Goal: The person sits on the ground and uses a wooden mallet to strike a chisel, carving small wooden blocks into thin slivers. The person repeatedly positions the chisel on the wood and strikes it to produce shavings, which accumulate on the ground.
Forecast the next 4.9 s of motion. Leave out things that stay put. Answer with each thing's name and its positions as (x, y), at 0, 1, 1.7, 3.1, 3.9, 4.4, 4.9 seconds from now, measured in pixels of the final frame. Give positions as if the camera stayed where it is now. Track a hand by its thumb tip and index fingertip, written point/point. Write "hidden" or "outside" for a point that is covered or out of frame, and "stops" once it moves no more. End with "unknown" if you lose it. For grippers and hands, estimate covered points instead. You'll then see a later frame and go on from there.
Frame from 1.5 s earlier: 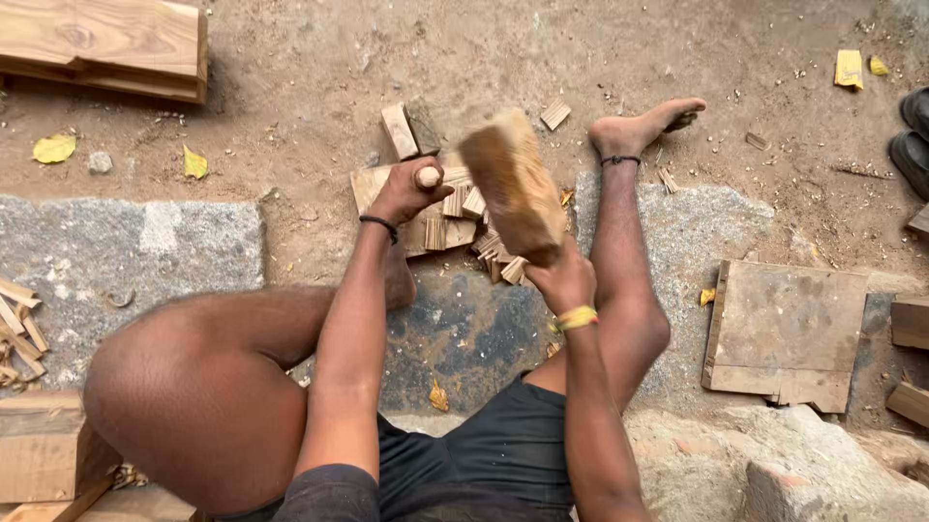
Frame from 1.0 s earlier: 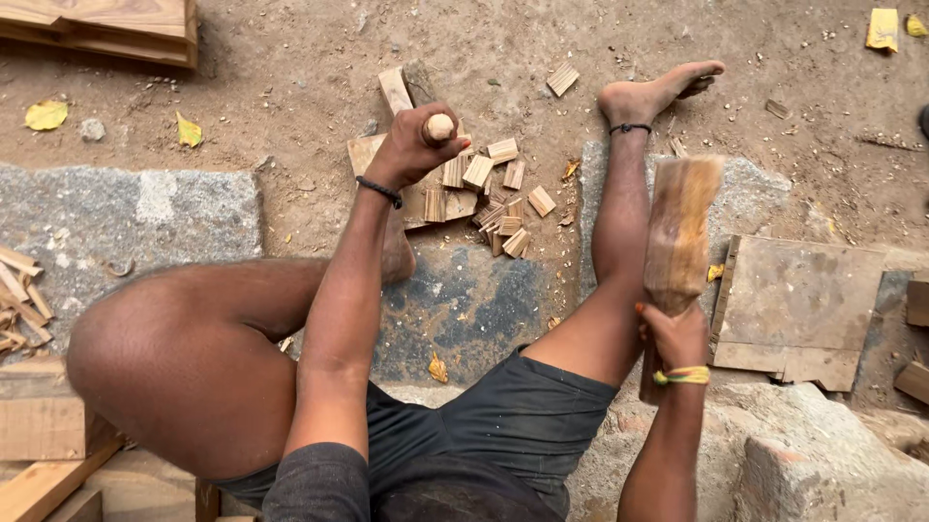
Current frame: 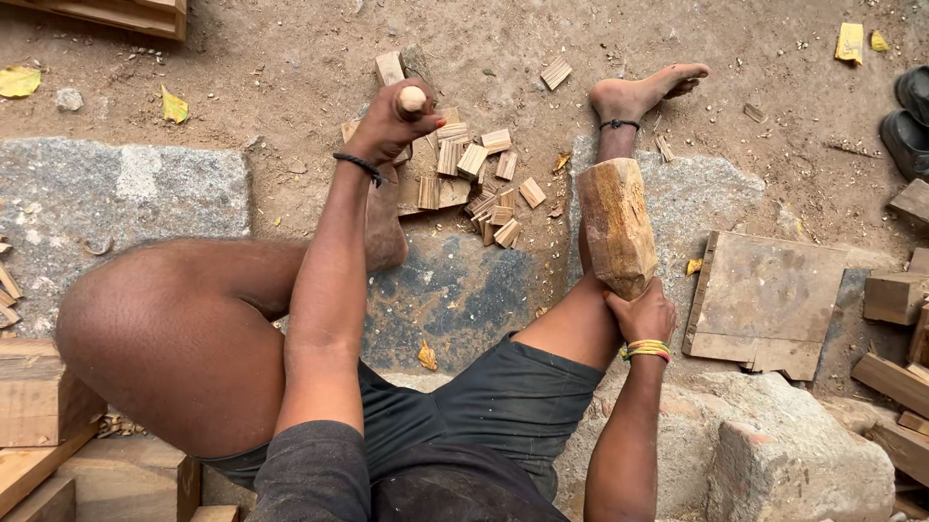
wooden mallet: (618, 232) (607, 221) (609, 224) (813, 225) (824, 217) (514, 112) (599, 189)
wood-handled chisel: (412, 101) (404, 118) (395, 106) (432, 117) (443, 120) (443, 130) (436, 119)
left hand: (447, 123)/(433, 112) (439, 136)/(423, 126) (435, 124)/(418, 116) (460, 135)/(445, 122) (467, 135)/(453, 123) (455, 148)/(442, 134) (460, 138)/(441, 124)
right hand: (608, 296)/(646, 289) (601, 287)/(643, 278) (603, 287)/(645, 278) (689, 231)/(707, 232) (742, 189)/(776, 172) (531, 216)/(567, 201) (548, 258)/(566, 250)

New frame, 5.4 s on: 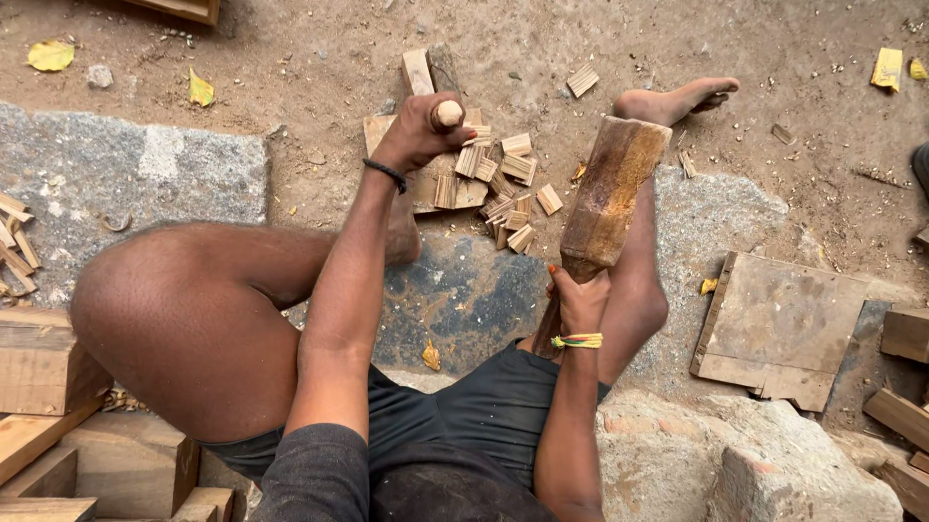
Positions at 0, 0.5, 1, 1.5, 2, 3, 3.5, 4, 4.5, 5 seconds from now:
wooden mallet: (610, 200) (607, 199) (577, 192) (576, 188) (554, 186) (658, 171) (803, 239) (488, 149) (588, 195) (599, 208)
wood-handled chisel: (447, 115) (425, 106) (427, 117) (426, 124) (427, 122) (453, 130) (454, 125) (452, 134) (450, 142) (456, 114)
left hand: (474, 133)/(455, 126) (458, 129)/(441, 121) (457, 141)/(444, 131) (453, 149)/(440, 138) (457, 146)/(443, 135) (477, 151)/(459, 138) (477, 149)/(463, 135) (471, 166)/(461, 149) (474, 166)/(460, 152) (484, 138)/(469, 125)
right hand: (554, 267)/(568, 261) (551, 262)/(567, 257) (539, 264)/(556, 260) (537, 260)/(555, 257) (526, 265)/(553, 255) (564, 247)/(584, 244) (654, 234)/(661, 233) (541, 216)/(561, 200) (539, 265)/(544, 266) (545, 268)/(547, 270)

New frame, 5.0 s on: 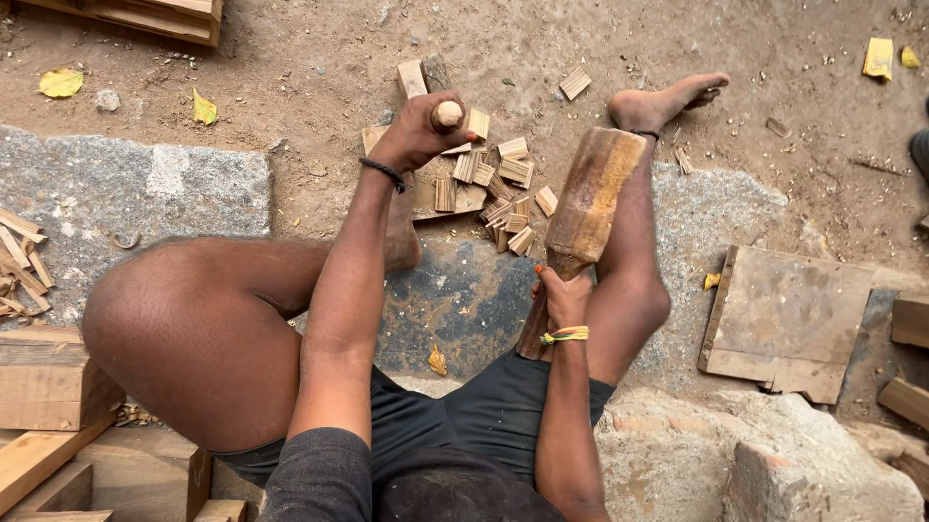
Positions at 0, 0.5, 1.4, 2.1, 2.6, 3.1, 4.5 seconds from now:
wooden mallet: (592, 203) (584, 197) (580, 199) (571, 186) (574, 182) (555, 184) (812, 184)
wood-handled chisel: (447, 115) (448, 125) (420, 110) (426, 125) (430, 129) (423, 128) (436, 127)
left hand: (476, 138)/(460, 125) (474, 146)/(456, 133) (452, 130)/(436, 123) (453, 150)/(438, 138) (457, 155)/(443, 142) (450, 154)/(437, 142) (462, 151)/(447, 135)
right hand: (541, 265)/(544, 266) (536, 262)/(545, 260) (535, 264)/(546, 264) (529, 258)/(537, 260) (526, 257)/(544, 251) (522, 260)/(539, 256) (687, 177)/(708, 166)

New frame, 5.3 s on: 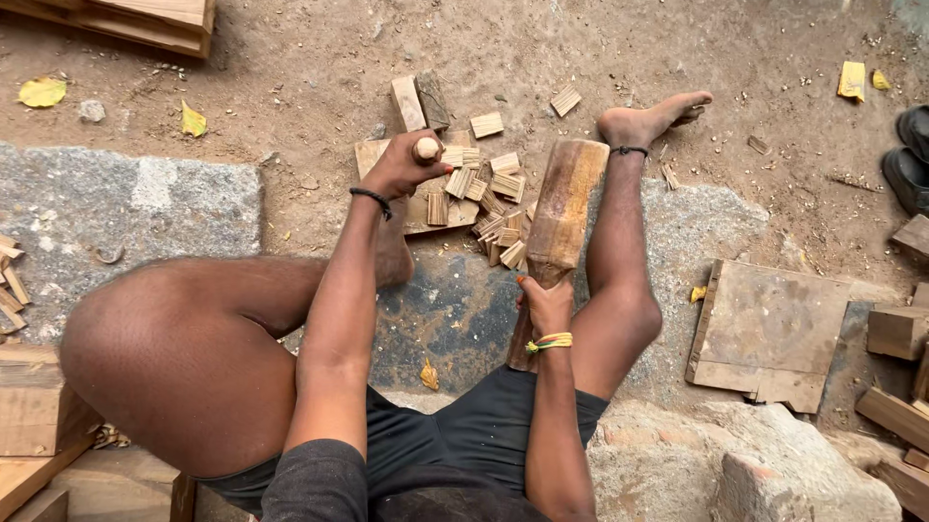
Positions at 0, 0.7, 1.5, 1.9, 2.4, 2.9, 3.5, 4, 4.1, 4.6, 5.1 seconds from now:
wooden mallet: (566, 210) (556, 205) (552, 204) (550, 202) (545, 200) (568, 168) (457, 167) (574, 188) (607, 213) (685, 322) (677, 311)
wood-handled chisel: (427, 149) (427, 139) (428, 143) (432, 145) (424, 139) (430, 142) (417, 155) (407, 165) (395, 154) (413, 101) (420, 145)
left hand: (454, 172)/(439, 161) (455, 162)/(437, 151) (453, 168)/(437, 155) (459, 170)/(439, 156) (451, 164)/(435, 152) (456, 168)/(440, 155) (440, 166)/(444, 148) (430, 179)/(418, 169) (425, 177)/(414, 166) (456, 115)/(437, 107) (454, 160)/(435, 137)
right hand: (522, 276)/(530, 275) (518, 276)/(524, 278) (514, 274)/(523, 272) (512, 274)/(516, 278) (513, 275)/(526, 271) (531, 255)/(550, 239) (516, 224)/(541, 198) (551, 263)/(591, 237) (561, 292)/(619, 255) (599, 356)/(603, 356) (619, 333)/(610, 339)

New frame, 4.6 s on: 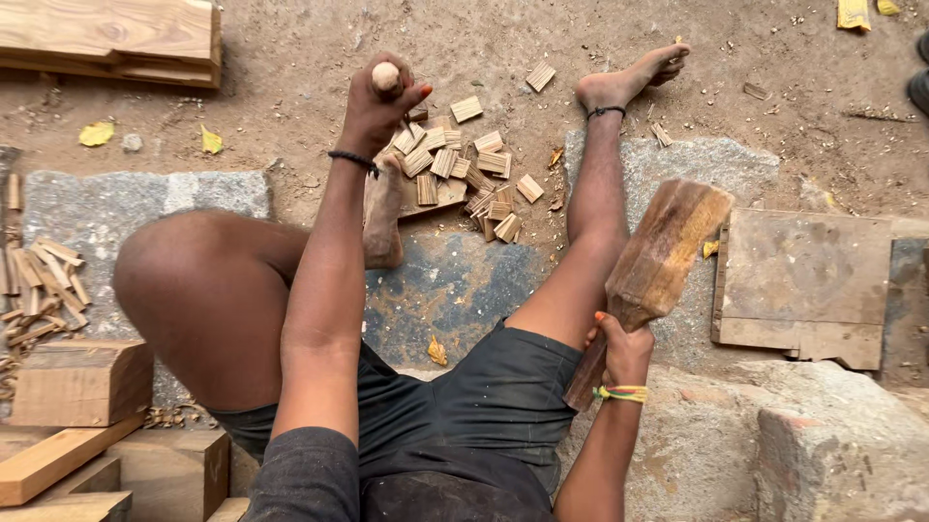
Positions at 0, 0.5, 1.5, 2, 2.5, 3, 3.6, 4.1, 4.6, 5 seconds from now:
wooden mallet: (665, 255) (657, 244) (658, 209) stops
wood-handled chisel: (386, 80) (367, 92) (304, 112) (264, 90) (287, 93) (337, 89) (235, 173) (156, 147) (189, 83) (189, 35)
wood block with dark weathered side: (418, 89) (418, 89) (418, 89) (418, 89) (418, 89) (419, 105) (420, 124) (430, 67) stops
small pale wood chip: (466, 109) (466, 109) (466, 109) (466, 109) (466, 109) (466, 109) (466, 109) (466, 109) (490, 120) hidden
thin ridged wood chip: (425, 190) (425, 190) (425, 190) (425, 190) (459, 220) (581, 170) (749, 101) stops
left hand: (427, 89)/(409, 83) (402, 105)/(380, 83) (374, 103)/(328, 92) (333, 66)/(293, 65) (359, 101)/(299, 57) (383, 96)/(334, 73) (301, 147)/(252, 136) (245, 124)/(197, 117) (307, 85)/(269, 63) (407, 60)/(382, 33)
right hand: (599, 315)/(604, 316) (622, 295)/(614, 303) (463, 152)/(481, 118) (443, 184)/(451, 161) (452, 230)/(454, 224) (564, 189)/(551, 188) (391, 210)/(393, 179) (502, 191)/(513, 175) (480, 153)/(479, 125) (506, 173)/(513, 160)

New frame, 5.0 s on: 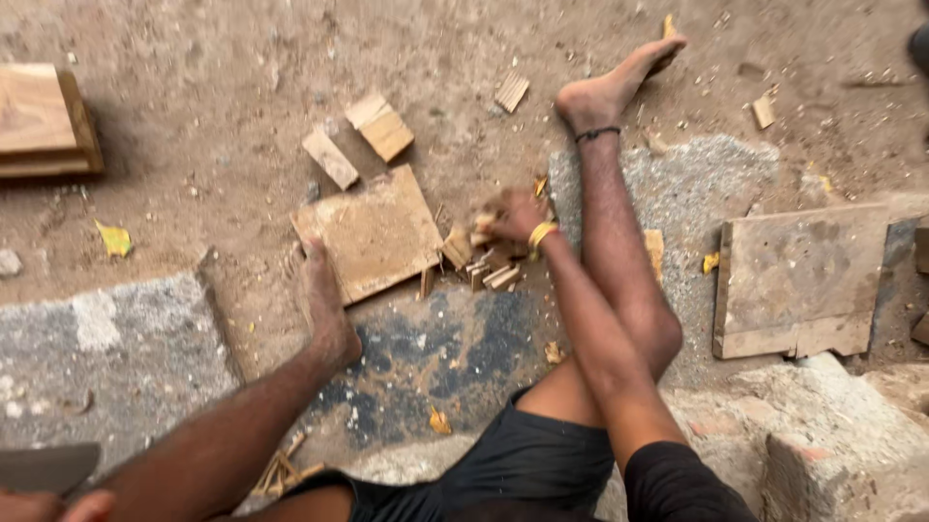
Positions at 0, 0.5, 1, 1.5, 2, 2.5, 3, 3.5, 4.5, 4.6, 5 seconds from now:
wood-handled chisel: (44, 473) (90, 408) outside (43, 485) outside outside outside outside outside outside outside
wood block with reddish end: (330, 158) (330, 158) (330, 158) (330, 158) (357, 202) (368, 251) (391, 253) (402, 280) (355, 232) (355, 235) (364, 244)
left hand: (371, 301)/(333, 289) (360, 299)/(320, 285) (152, 439)/(59, 453) outside outside outside outside outside outside outside (166, 478)/(71, 501)
right hand: (480, 231)/(484, 210) (493, 139)/(495, 113) (513, 218)/(526, 210) (348, 191)/(382, 148) (379, 224)/(379, 195) (376, 247)/(397, 245) (404, 259)/(392, 213) (424, 291)/(413, 235) (395, 243)/(381, 216) stops

